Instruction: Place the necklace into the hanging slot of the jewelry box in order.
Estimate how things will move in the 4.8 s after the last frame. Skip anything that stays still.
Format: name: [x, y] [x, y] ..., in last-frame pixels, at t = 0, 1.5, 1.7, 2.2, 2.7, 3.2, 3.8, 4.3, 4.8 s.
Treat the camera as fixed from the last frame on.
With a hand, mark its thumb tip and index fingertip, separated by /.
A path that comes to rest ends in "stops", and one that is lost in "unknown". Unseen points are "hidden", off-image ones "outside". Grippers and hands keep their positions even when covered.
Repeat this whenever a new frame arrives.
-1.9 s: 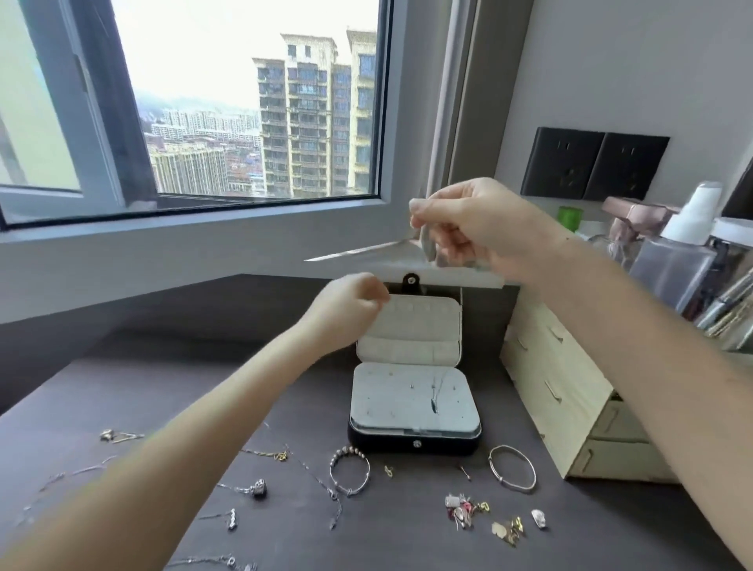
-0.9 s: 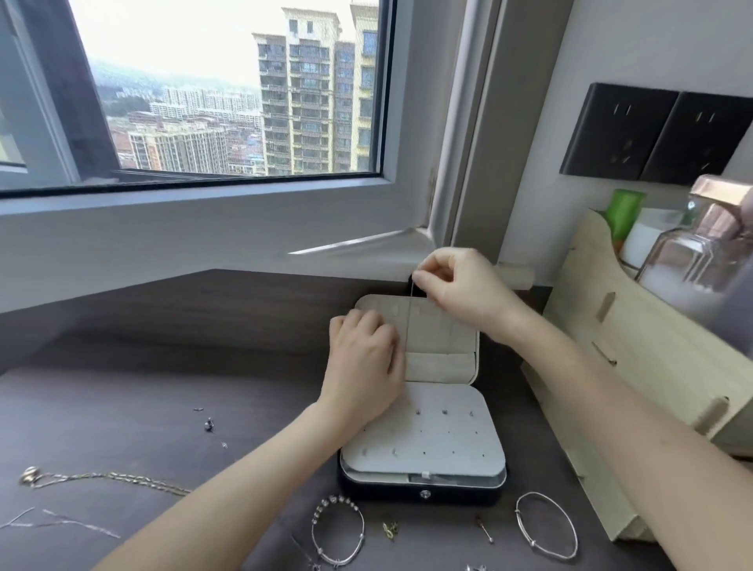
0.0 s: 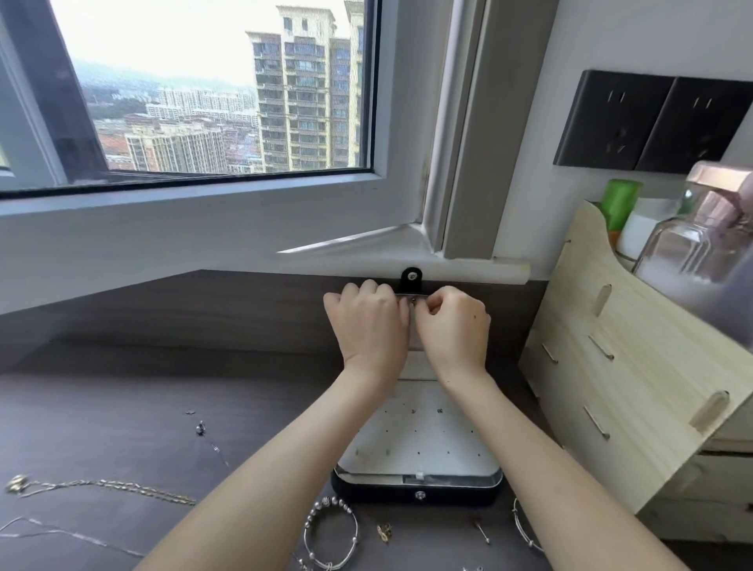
thin silver necklace with small bead: [219, 452] [219, 452] [287, 524] [300, 484] [297, 429] [273, 425] [299, 430] [389, 494] [402, 521]
left hand: [397, 313]/[387, 328] [298, 414]/[310, 420] [260, 492]/[273, 496] [264, 528]/[280, 522] [273, 480]/[283, 471] [267, 403]/[264, 404] [279, 375]/[283, 386] [380, 469]/[370, 468] [406, 485]/[405, 513]
right hand: [425, 294]/[426, 304] outside outside [297, 528]/[286, 545] [290, 439]/[281, 445] [310, 347]/[297, 366] [297, 251]/[291, 256] [344, 276]/[338, 300] [487, 317]/[488, 352]

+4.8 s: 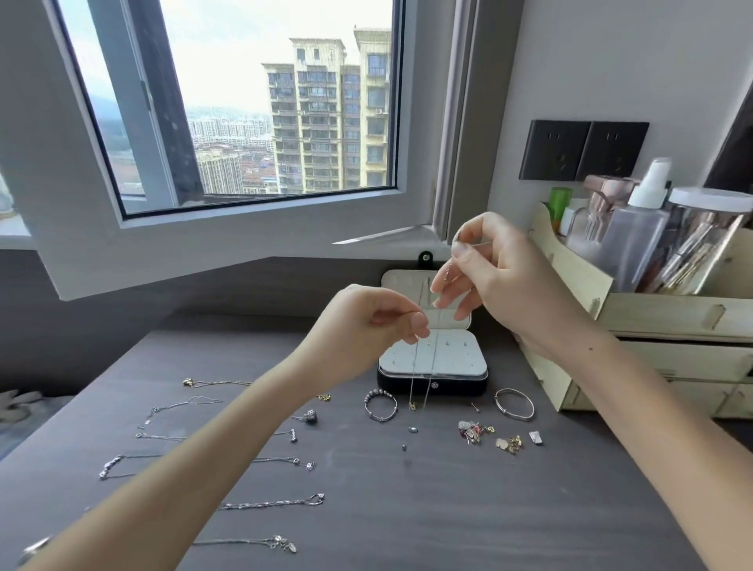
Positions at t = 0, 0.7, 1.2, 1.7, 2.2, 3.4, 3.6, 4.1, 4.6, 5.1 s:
thin silver necklace with small bead: [424, 365] [420, 389] [410, 317] [417, 252] [402, 277] [413, 289] stops
left hand: [425, 317]/[425, 331] [414, 301]/[419, 312] [417, 250]/[413, 265] [389, 315]/[401, 306] [392, 331]/[399, 317] [399, 299]/[393, 299] [396, 312]/[390, 310] [394, 304]/[406, 298] [350, 313]/[372, 310] [279, 374]/[290, 376]
right hand: [453, 240]/[452, 248] [424, 327]/[418, 312] [424, 230]/[421, 244] [412, 182]/[409, 188] [405, 236]/[404, 245] [422, 275]/[422, 275] [416, 286]/[416, 279] [428, 294]/[411, 283] [382, 347]/[380, 350] [366, 427]/[351, 421]

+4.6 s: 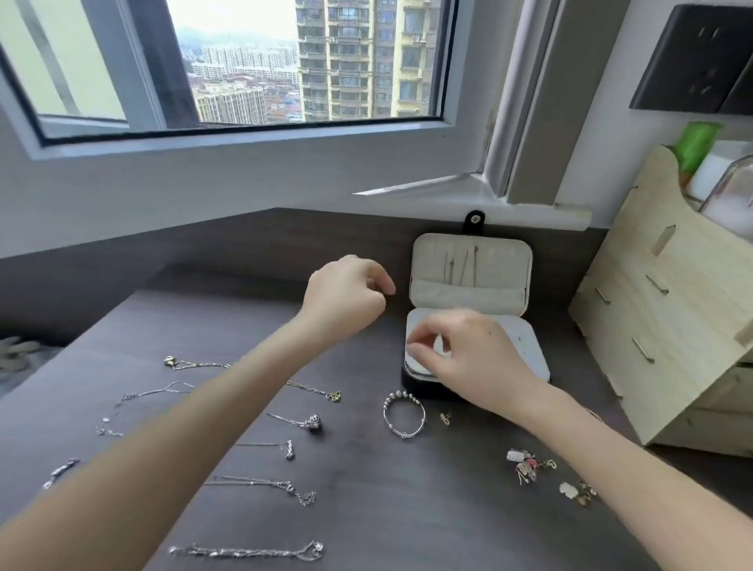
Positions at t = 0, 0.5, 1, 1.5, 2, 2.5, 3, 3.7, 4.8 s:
gold necklace with gold pendant: [224, 365] [224, 365] [221, 368] [215, 379] [348, 372] [394, 367] [508, 270] [507, 225] [497, 257]
left hand: [369, 292]/[398, 289] [272, 369]/[286, 374] [331, 384]/[332, 372] [355, 351]/[345, 357] [362, 320]/[347, 326] [393, 214]/[397, 215] [437, 236]/[482, 232] [466, 316]/[473, 308] [483, 253]/[474, 272]
right hand: [408, 342]/[405, 346] [382, 438]/[362, 435] [341, 359]/[343, 364] [348, 338]/[338, 341] [359, 327]/[357, 336] [384, 216]/[399, 249] [529, 71]/[514, 106] [519, 120]/[509, 135] [506, 238]/[505, 258]

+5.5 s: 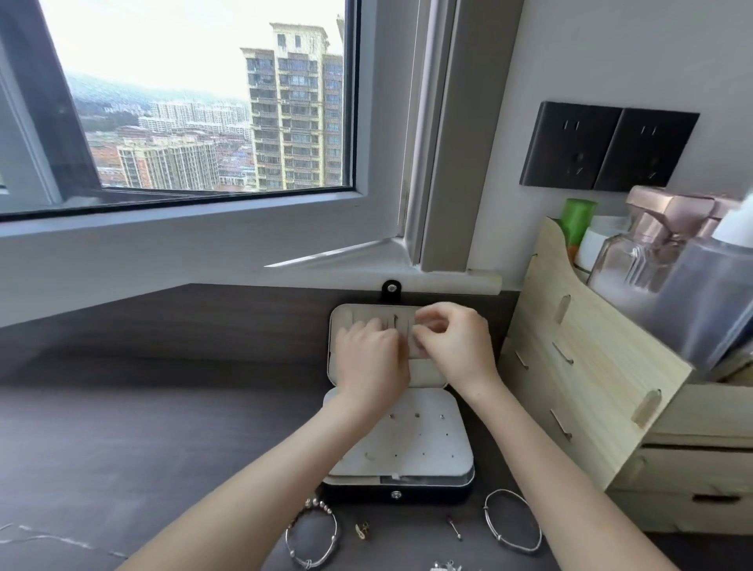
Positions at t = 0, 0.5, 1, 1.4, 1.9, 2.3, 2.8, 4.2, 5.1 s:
silver necklace with large ball pendant: [47, 538] [47, 538] [47, 538] [47, 538] [47, 538] [216, 473] [206, 479] [293, 378] outside
left hand: [394, 358]/[398, 363] [375, 355]/[391, 331] [369, 358]/[384, 342] [309, 377]/[339, 362] [122, 540]/[160, 537] [154, 551]/[182, 514] [171, 482]/[193, 478] [181, 412]/[193, 467] [436, 493]/[396, 534]
right hand: [418, 325]/[414, 312] [433, 347]/[413, 326] [417, 363]/[394, 338] [370, 402]/[355, 399] [186, 563]/[206, 539] [171, 503]/[173, 491] [182, 446]/[178, 441] [376, 434]/[361, 412] outside

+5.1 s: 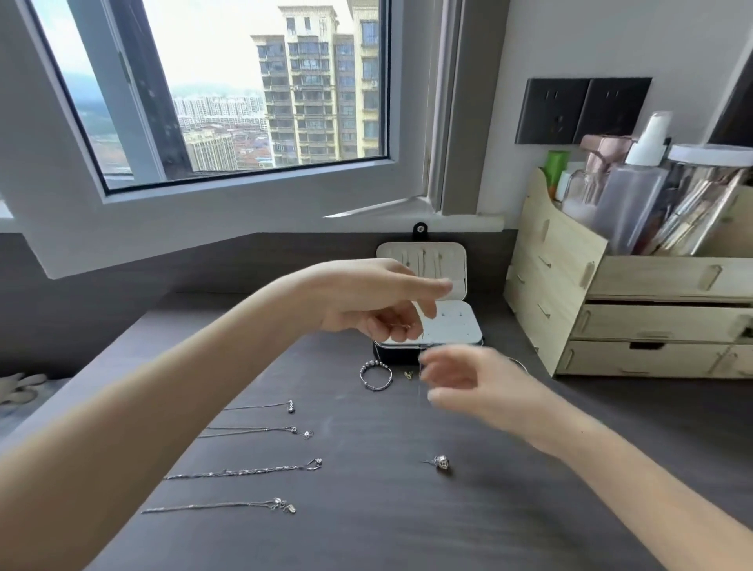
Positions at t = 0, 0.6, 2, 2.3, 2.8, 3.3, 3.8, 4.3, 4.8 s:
silver necklace with large ball pendant: [424, 412] [430, 399] [455, 202] [455, 208] [461, 224] [465, 227] [463, 231] [456, 231] [451, 247]
left hand: [453, 287]/[433, 317] [430, 278]/[419, 322] [443, 306]/[443, 303] [436, 308]/[447, 296] [431, 307]/[448, 294] [449, 302]/[448, 294] [451, 281]/[443, 291] [443, 253]/[445, 236] [447, 246]/[443, 259]
right hand: [423, 397]/[415, 366] [419, 352]/[415, 355] [458, 149]/[455, 152] [461, 151]/[459, 153] [463, 192]/[458, 194] [467, 202]/[462, 205] [461, 207]/[457, 212] [454, 209]/[451, 216] [451, 240]/[449, 245]

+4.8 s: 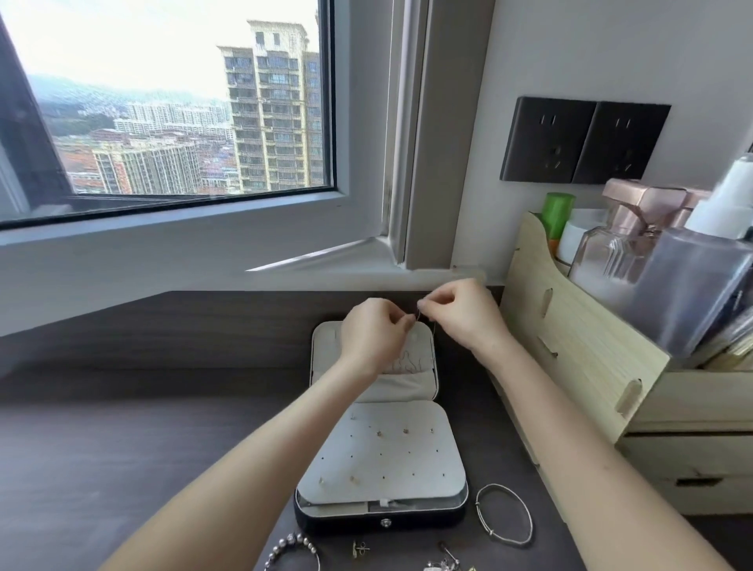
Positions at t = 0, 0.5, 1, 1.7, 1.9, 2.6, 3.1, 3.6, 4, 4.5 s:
black jewelry box with cream lining: [380, 421] [380, 421] [380, 421] [380, 421] [380, 421] [380, 421] [381, 420] [384, 394] stops
left hand: [413, 310]/[408, 325] [397, 318]/[394, 345] [412, 314]/[412, 318] [405, 359]/[395, 349] [396, 327]/[388, 334] [386, 324]/[386, 334] [348, 314]/[337, 317] [323, 305]/[322, 302] stops
right hand: [418, 302]/[415, 308] [424, 311]/[427, 321] [416, 308]/[412, 312] [425, 324]/[430, 332] [425, 322]/[429, 325] [428, 330]/[427, 336] [431, 328]/[441, 341] [443, 315]/[439, 301] [431, 333]/[429, 321] [426, 347]/[419, 328]

